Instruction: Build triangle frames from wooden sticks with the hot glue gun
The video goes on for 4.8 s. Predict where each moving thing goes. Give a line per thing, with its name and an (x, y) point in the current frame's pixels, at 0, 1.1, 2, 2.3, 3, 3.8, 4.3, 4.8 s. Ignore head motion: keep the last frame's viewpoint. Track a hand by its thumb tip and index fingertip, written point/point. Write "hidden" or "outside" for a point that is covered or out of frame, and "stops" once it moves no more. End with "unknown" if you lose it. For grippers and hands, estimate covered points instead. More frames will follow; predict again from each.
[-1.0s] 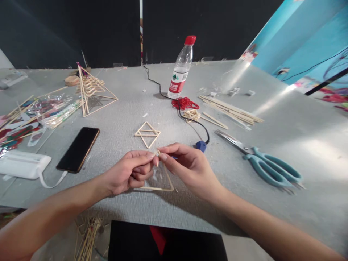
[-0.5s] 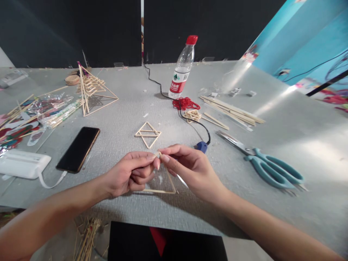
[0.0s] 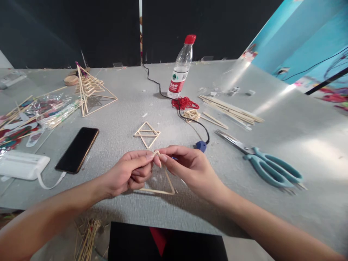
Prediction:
left hand: (154, 154)/(155, 166) (155, 155)/(155, 167) (163, 163)/(160, 176) (160, 161)/(160, 174) (156, 157)/(155, 173) (148, 161)/(159, 154) (150, 163)/(159, 158) (151, 162)/(161, 159)
right hand: (158, 157)/(155, 156) (158, 161)/(156, 160) (168, 163)/(161, 168) (163, 163)/(155, 165) (158, 159)/(158, 165) (156, 162)/(151, 162) (152, 165)/(150, 167) (153, 165)/(153, 169)

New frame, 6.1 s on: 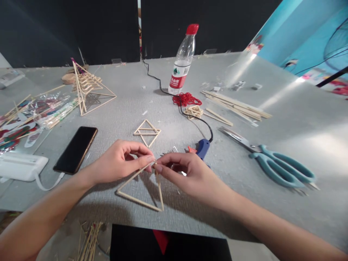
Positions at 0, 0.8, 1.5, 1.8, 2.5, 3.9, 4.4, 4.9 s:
wooden stick triangle frame: (145, 188) (146, 180) (140, 185) (139, 193) (129, 194) (135, 187) (135, 182) (141, 179)
left hand: (154, 159)/(154, 164) (147, 170)/(156, 163) (152, 172)/(153, 173) (153, 178)/(153, 182) (148, 187)/(148, 194) (152, 177)/(152, 179) (151, 170)/(148, 172) (150, 167)/(148, 166)
right hand: (153, 167)/(150, 172) (155, 166)/(153, 160) (154, 165)/(151, 163) (154, 171)/(152, 172) (154, 183)/(153, 186) (167, 160)/(165, 165) (231, 229)/(216, 229) unknown

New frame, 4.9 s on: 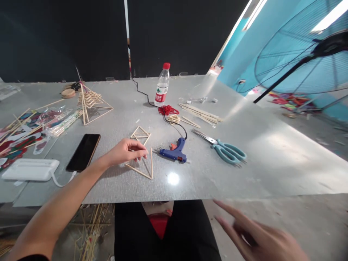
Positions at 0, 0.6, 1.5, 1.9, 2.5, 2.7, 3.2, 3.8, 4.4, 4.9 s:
wooden stick triangle frame: (143, 164) (140, 161) (141, 160) (141, 160) (141, 160) (141, 161) (135, 146) stops
left hand: (148, 154)/(147, 156) (145, 148)/(146, 150) (147, 149)/(147, 148) (147, 149)/(147, 150) (148, 149)/(147, 150) (148, 149)/(148, 151) (133, 130)/(134, 132) (132, 128)/(133, 132) stops

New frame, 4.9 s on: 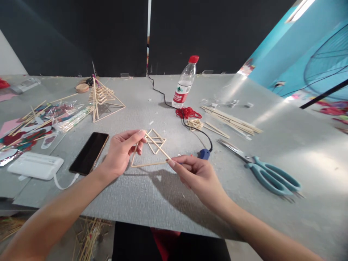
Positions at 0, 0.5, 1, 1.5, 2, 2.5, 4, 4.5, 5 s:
wooden stick triangle frame: (149, 154) (148, 155) (151, 156) (158, 157) (161, 155) (149, 165) (155, 155) (161, 149) (168, 152)
blue hot glue gun: (199, 160) (199, 160) (199, 160) (199, 160) (199, 160) (199, 160) (211, 174) (226, 155) (201, 177)
left hand: (146, 131)/(145, 137) (146, 132)/(144, 140) (144, 132)/(146, 138) (151, 139)/(148, 143) (134, 135)/(162, 154) (162, 160)/(165, 162) (152, 147)/(143, 164) (157, 155)/(160, 156) (160, 149)/(162, 153)
right hand: (168, 161)/(167, 165) (168, 163)/(168, 169) (167, 164)/(161, 166) (149, 180)/(151, 188) (158, 179)/(165, 186) (178, 173)/(181, 178) (213, 166)/(206, 160) (203, 150)/(205, 148) (207, 167)/(198, 158)

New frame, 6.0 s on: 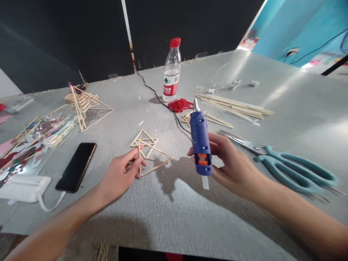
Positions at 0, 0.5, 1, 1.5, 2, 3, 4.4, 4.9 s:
wooden stick triangle frame: (150, 159) (151, 155) (152, 158) (150, 156) (119, 129) (149, 167) (150, 195) (150, 193)
blue hot glue gun: (201, 141) (172, 174) (171, 175) (171, 176) (191, 175) (195, 184) stops
left hand: (143, 158)/(146, 149) (143, 162)/(146, 152) (144, 163)/(148, 154) (143, 162)/(147, 154) (110, 135)/(108, 129) (136, 174)/(142, 166) (154, 184)/(158, 194) (153, 178)/(161, 187)
right hand: (201, 158)/(196, 136) (190, 170)/(174, 157) (192, 172)/(177, 161) (193, 171)/(179, 162) (208, 167)/(186, 163) (159, 167)/(148, 151) (155, 190)/(157, 184) (154, 185)/(156, 184)

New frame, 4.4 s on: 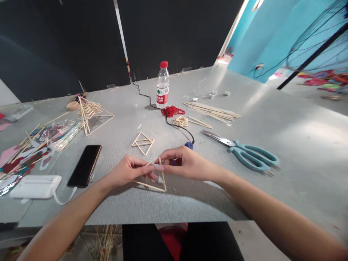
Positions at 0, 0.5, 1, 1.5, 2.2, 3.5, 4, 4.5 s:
wooden stick triangle frame: (153, 177) (153, 176) (152, 180) (145, 174) stops
blue hot glue gun: (183, 154) (183, 154) (183, 154) (183, 154) (185, 164) (187, 173) (184, 177) (182, 176)
left hand: (156, 168)/(159, 177) (154, 163)/(161, 172) (154, 166)/(156, 177) (154, 173)/(151, 172) (144, 191)/(157, 179) (146, 185)/(154, 175) stops
right hand: (157, 170)/(157, 169) (156, 168)/(157, 170) (156, 171)/(165, 177) (174, 149)/(174, 161) (197, 162)/(181, 158) (194, 173)/(181, 169) (191, 176)/(182, 175) (186, 172)/(182, 173)

